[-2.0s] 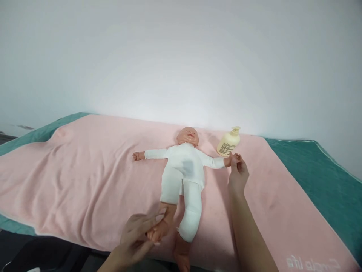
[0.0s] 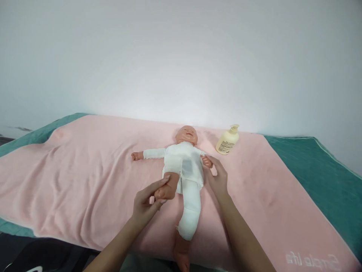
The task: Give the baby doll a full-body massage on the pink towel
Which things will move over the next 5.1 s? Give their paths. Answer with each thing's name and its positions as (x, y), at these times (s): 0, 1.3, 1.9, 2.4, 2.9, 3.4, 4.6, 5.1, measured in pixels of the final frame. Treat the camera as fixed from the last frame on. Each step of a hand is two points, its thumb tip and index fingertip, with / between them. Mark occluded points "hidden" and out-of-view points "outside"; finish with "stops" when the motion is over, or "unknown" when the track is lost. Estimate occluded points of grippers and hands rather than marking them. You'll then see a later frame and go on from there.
left hand: (164, 195)/(165, 179) (154, 245)/(159, 227) (163, 178)/(166, 166) (162, 238)/(167, 219) (160, 263)/(168, 250) (161, 261)/(165, 243) (158, 239)/(162, 221) outside/(169, 261)
right hand: (205, 165)/(206, 156) (229, 158)/(234, 153) (194, 172)/(188, 164) (224, 158)/(229, 150) (231, 159)/(233, 157) (233, 158)/(235, 155) (229, 158)/(233, 152) (232, 160)/(233, 157)

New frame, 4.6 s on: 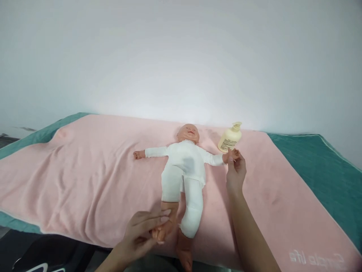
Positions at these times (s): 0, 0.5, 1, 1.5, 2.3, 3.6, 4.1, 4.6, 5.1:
left hand: (160, 237)/(165, 219) outside/(172, 258) (158, 256)/(162, 242) (169, 198)/(170, 184) (167, 258)/(173, 242) (170, 188)/(171, 173) (165, 237)/(168, 214) (164, 258)/(170, 247) (158, 244)/(165, 233)
right hand: (231, 156)/(236, 150) (235, 158)/(235, 156) (232, 156)/(238, 151) (196, 171)/(188, 164) (234, 156)/(236, 154) (197, 171)/(188, 165) (229, 157)/(236, 150) (233, 158)/(235, 156) (230, 157)/(237, 152)

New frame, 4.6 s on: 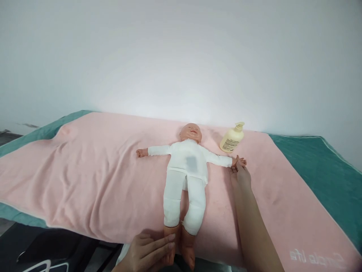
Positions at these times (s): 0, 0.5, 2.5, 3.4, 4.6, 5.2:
left hand: (167, 253)/(173, 243) (161, 239)/(169, 229) (157, 266)/(160, 240) unknown
right hand: (235, 158)/(237, 156) (232, 157)/(240, 152) (236, 177)/(249, 172) (186, 251)/(198, 236) (211, 195)/(221, 175) (202, 252)/(199, 234)

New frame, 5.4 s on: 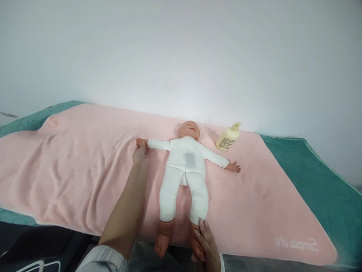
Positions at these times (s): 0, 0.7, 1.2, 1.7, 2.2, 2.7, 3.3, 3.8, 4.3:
left hand: (144, 142)/(142, 139) (157, 138)/(153, 133) (184, 161)/(188, 159) (146, 137)/(145, 135) (142, 143)/(142, 143) (164, 141)/(161, 134) (186, 165)/(192, 162) (154, 137)/(152, 132) (141, 140)/(142, 139)
right hand: (195, 248)/(196, 231) (213, 206)/(212, 189) (209, 182)/(211, 167) (199, 219)/(204, 199) (195, 240)/(192, 225) (202, 217)/(205, 199) (207, 180)/(208, 165) (206, 203)/(207, 189) (194, 241)/(195, 226)

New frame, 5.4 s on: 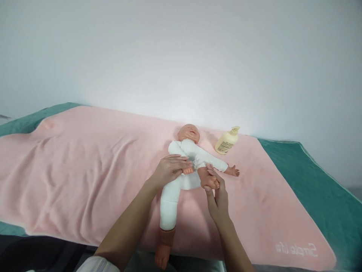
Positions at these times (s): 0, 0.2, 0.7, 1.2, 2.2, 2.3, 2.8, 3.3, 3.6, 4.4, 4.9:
left hand: (185, 167)/(192, 167) (185, 167)/(192, 165) (148, 142)/(144, 138) (143, 146)/(141, 146) (186, 167)/(193, 167) (185, 166)/(191, 163) (151, 144)/(146, 140) (145, 147)/(140, 146) (154, 143)/(150, 137) (182, 165)/(187, 159) (142, 144)/(142, 141)
right hand: (206, 184)/(208, 169) (206, 185)/(208, 171) (198, 232)/(203, 214) (193, 250)/(188, 237) (214, 186)/(217, 169) (213, 190)/(214, 173) (199, 235)/(201, 216) (192, 251)/(190, 237) (195, 236)/(196, 222) (203, 194)/(204, 178) (192, 241)/(193, 223)

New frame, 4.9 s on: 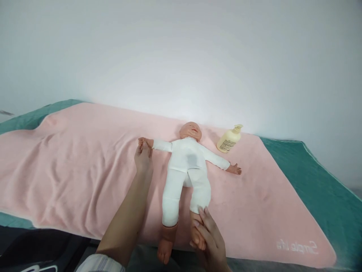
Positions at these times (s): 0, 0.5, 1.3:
left hand: (145, 141)/(145, 139) (141, 144)/(143, 142) (188, 166)/(194, 161)
right hand: (195, 236)/(195, 220) (193, 243)/(191, 228) (204, 188)/(205, 173)

